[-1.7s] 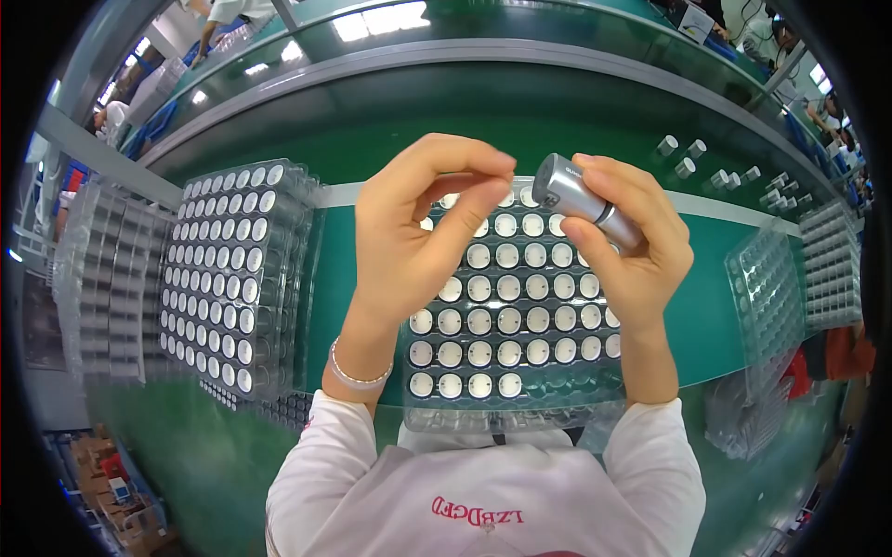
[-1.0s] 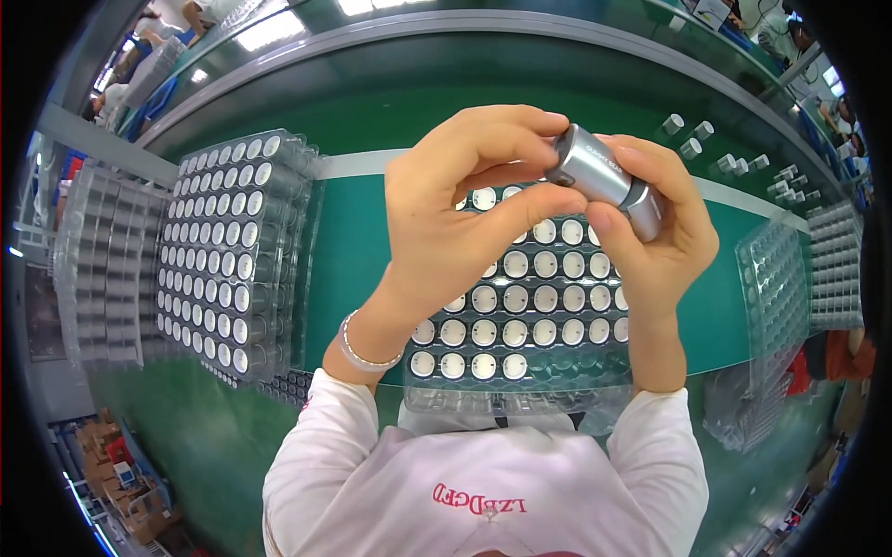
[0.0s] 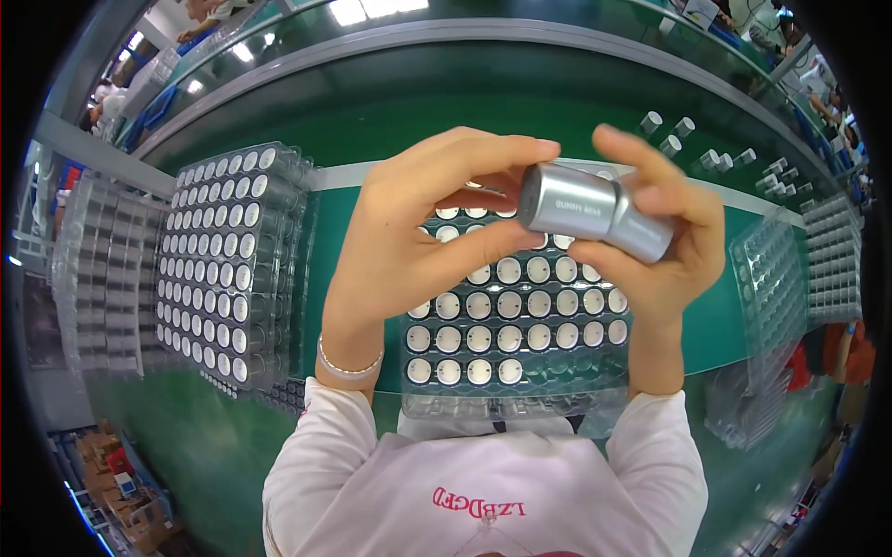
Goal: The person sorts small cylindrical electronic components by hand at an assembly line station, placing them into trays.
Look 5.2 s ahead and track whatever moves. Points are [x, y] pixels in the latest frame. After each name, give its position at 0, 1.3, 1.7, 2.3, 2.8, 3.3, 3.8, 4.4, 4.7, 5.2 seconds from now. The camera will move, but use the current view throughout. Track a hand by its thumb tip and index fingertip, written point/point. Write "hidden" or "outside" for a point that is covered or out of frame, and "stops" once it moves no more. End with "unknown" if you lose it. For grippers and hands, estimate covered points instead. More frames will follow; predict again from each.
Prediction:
silver cylindrical component: [569, 202] [528, 156] [529, 179] hidden hidden [539, 370] stops
silver cylindrical component: [640, 230] [605, 151] [584, 179] [577, 371] [567, 368] stops
silver cylindrical component: hidden hidden hidden hidden hidden [590, 165] [572, 150] [560, 150] stops
silver cylindrical component: hidden hidden hidden hidden hidden [608, 215] [648, 153] [621, 158] [615, 161] [612, 162]
left hand: [521, 236]/[542, 148] [528, 168]/[527, 166] [532, 218]/[543, 132] [534, 390]/[561, 366] [533, 406]/[570, 364] [551, 207]/[594, 145] [546, 195]/[551, 111] [537, 185]/[540, 119] [543, 179]/[543, 115] [528, 182]/[534, 117]
right hand: [572, 250]/[647, 181] [643, 155]/[619, 141] [569, 215]/[618, 169] [570, 388]/[573, 357] [597, 112]/[608, 99] [608, 170]/[558, 117] [625, 197]/[663, 111] [649, 127]/[624, 163] [635, 124]/[623, 165] [631, 131]/[619, 166]

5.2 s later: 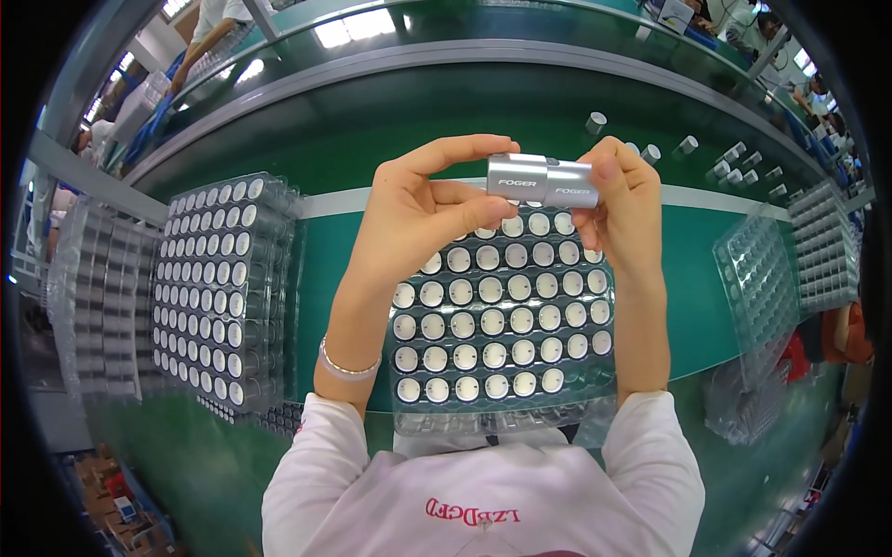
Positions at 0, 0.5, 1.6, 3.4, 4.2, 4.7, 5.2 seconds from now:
silver cylindrical component: [517, 177] [515, 191] [584, 356] [576, 376] stops
silver cylindrical component: [571, 184] [592, 184] [636, 314] [600, 371] stops
left hand: [499, 206]/[502, 144] [505, 229]/[437, 117] [573, 373]/[603, 343] [498, 220]/[495, 156] [487, 204]/[499, 157] [489, 197]/[505, 157] [495, 221]/[483, 147]
right hand: [596, 149]/[587, 184] [583, 217]/[612, 152] [644, 349]/[649, 290] [575, 224]/[591, 133] [602, 166]/[576, 181] [606, 164]/[588, 194] [584, 220]/[606, 163]

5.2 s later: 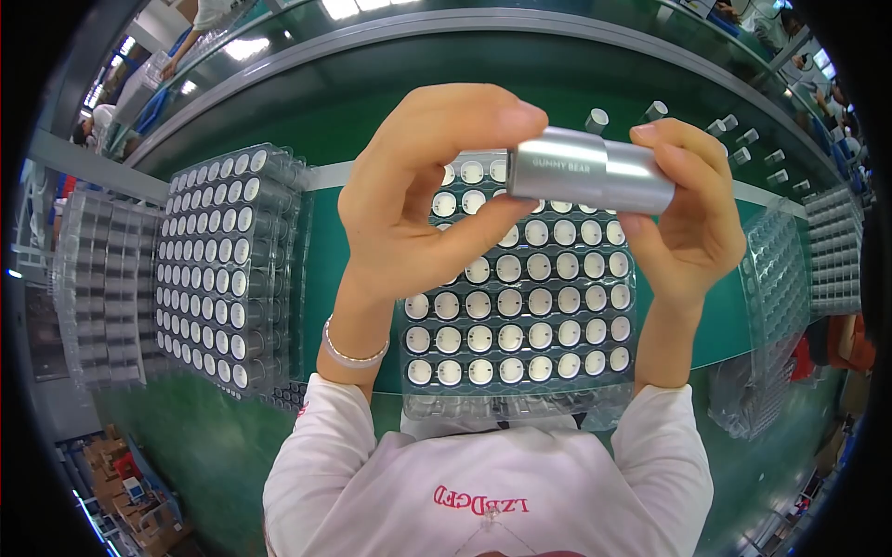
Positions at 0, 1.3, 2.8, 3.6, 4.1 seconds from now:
silver cylindrical component: [557, 166] [415, 411] [421, 404] stops
silver cylindrical component: [640, 178] hidden [450, 404] stops
silver cylindrical component: hidden hidden [551, 150] [536, 161] [554, 173]
left hand: [526, 198]/[521, 112] [416, 422]/[431, 405] [523, 178]/[515, 103] [525, 196]/[521, 116] [535, 166]/[534, 122]
right hand: [621, 203]/[654, 143] [470, 413]/[454, 403] [636, 198]/[650, 111] [611, 212]/[660, 174] [663, 161]/[640, 158]

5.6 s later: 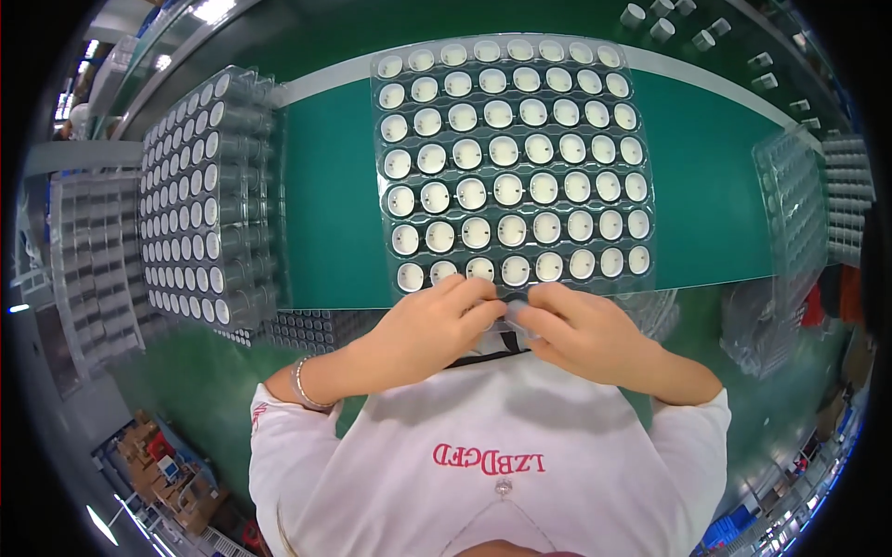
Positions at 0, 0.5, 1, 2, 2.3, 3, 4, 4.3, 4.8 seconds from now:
silver cylindrical component: hidden hidden outside [566, 16] [561, 27] outside [552, 274] [547, 304] [547, 304]
silver cylindrical component: hidden hidden hidden [681, 30] [653, 33] [645, 9] [583, 309] [579, 300] [579, 300]
left hand: [476, 331]/[502, 311] [507, 311]/[529, 258] [550, 39]/outside [542, 35]/[522, 1] outside/[520, 34] [561, 62]/outside [537, 331]/[561, 300] [551, 254]/[569, 212] [529, 12]/outside
right hand: [539, 333]/[531, 319] [629, 21]/outside [566, 15]/outside [677, 97]/[681, 17] [698, 25]/[658, 42] [609, 52]/[668, 11] [593, 318]/[585, 292] [632, 19]/outside outside

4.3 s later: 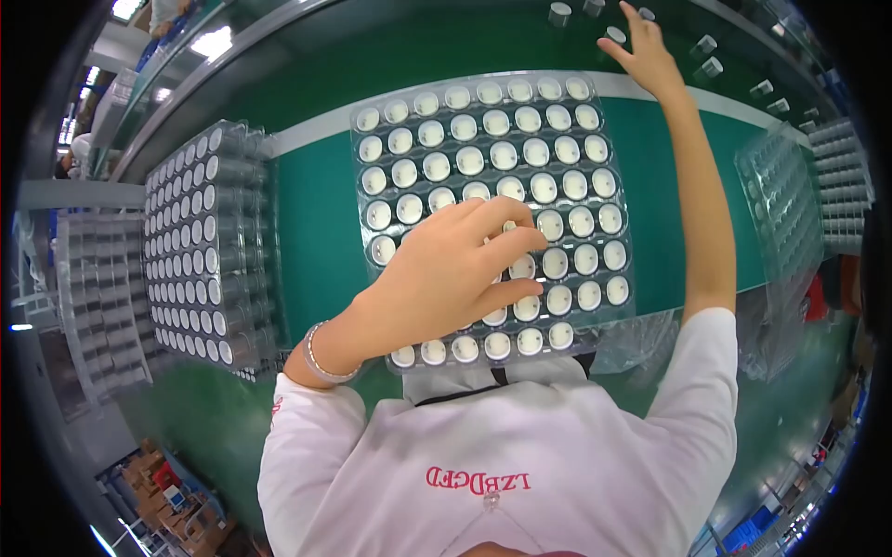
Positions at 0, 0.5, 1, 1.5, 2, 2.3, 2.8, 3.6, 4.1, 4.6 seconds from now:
silver cylindrical component: hidden [496, 0] [484, 53] [479, 59] [467, 54] [469, 63] [476, 73] [473, 107] [589, 334] [589, 318]
silver cylindrical component: hidden [513, 23] [565, 42] [560, 55] [544, 43] [537, 58] [535, 70] [623, 126] [629, 312] [617, 313]
left hand: [525, 293]/[539, 253] [488, 61]/outside [467, 87]/[450, 8] [463, 80]/[447, 17] [454, 83]/[433, 13] [452, 85]/[436, 14] [457, 47]/[460, 77] [465, 121]/[477, 72] [576, 357]/[597, 327] [502, 280]/[498, 212]
right hand: [602, 44]/[623, 9] [504, 7]/outside [568, 72]/outside [563, 86]/[553, 14] [549, 74]/outside [545, 61]/[543, 26] [550, 24]/[537, 62] [614, 165]/[624, 106] [636, 331]/[640, 297] [644, 272]/[652, 225]

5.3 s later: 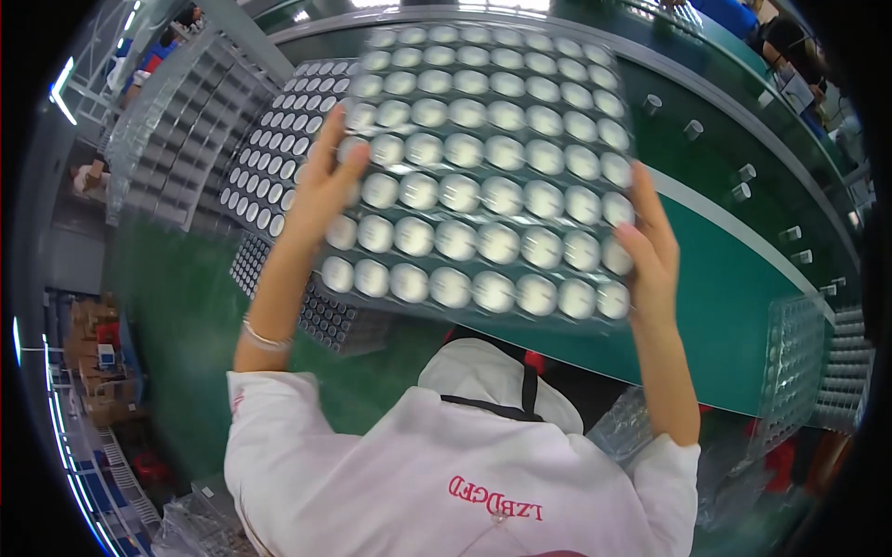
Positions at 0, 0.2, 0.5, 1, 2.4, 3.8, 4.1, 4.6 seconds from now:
silver cylindrical component: [652, 104] [652, 104] [652, 104] [652, 104] [652, 104] [652, 104] [603, 83] [721, 130]
silver cylindrical component: [693, 130] [693, 130] [693, 130] [693, 130] [693, 130] hidden [600, 110] [755, 181]
clear plastic tray of components: [484, 167] [392, 133] [330, 136] [310, 129] stops
empty clear plastic tray: [790, 369] [790, 369] [790, 369] [803, 367] [586, 258] [567, 259] [588, 256] [667, 207]
left hand: [367, 148]/[340, 109] [296, 130]/[283, 98] [274, 108]/[266, 90] [327, 232]/[353, 180] [612, 89]/[617, 57] [543, 205]/[545, 155] [565, 202]/[556, 150] [695, 112]/[700, 93]
right hand: [617, 228]/[630, 169] [483, 177]/[500, 113] [418, 176]/[426, 117] [791, 398]/[802, 390] [460, 313]/[477, 208] [596, 95]/[614, 66] [601, 96]/[596, 78] [784, 198]/[775, 130]

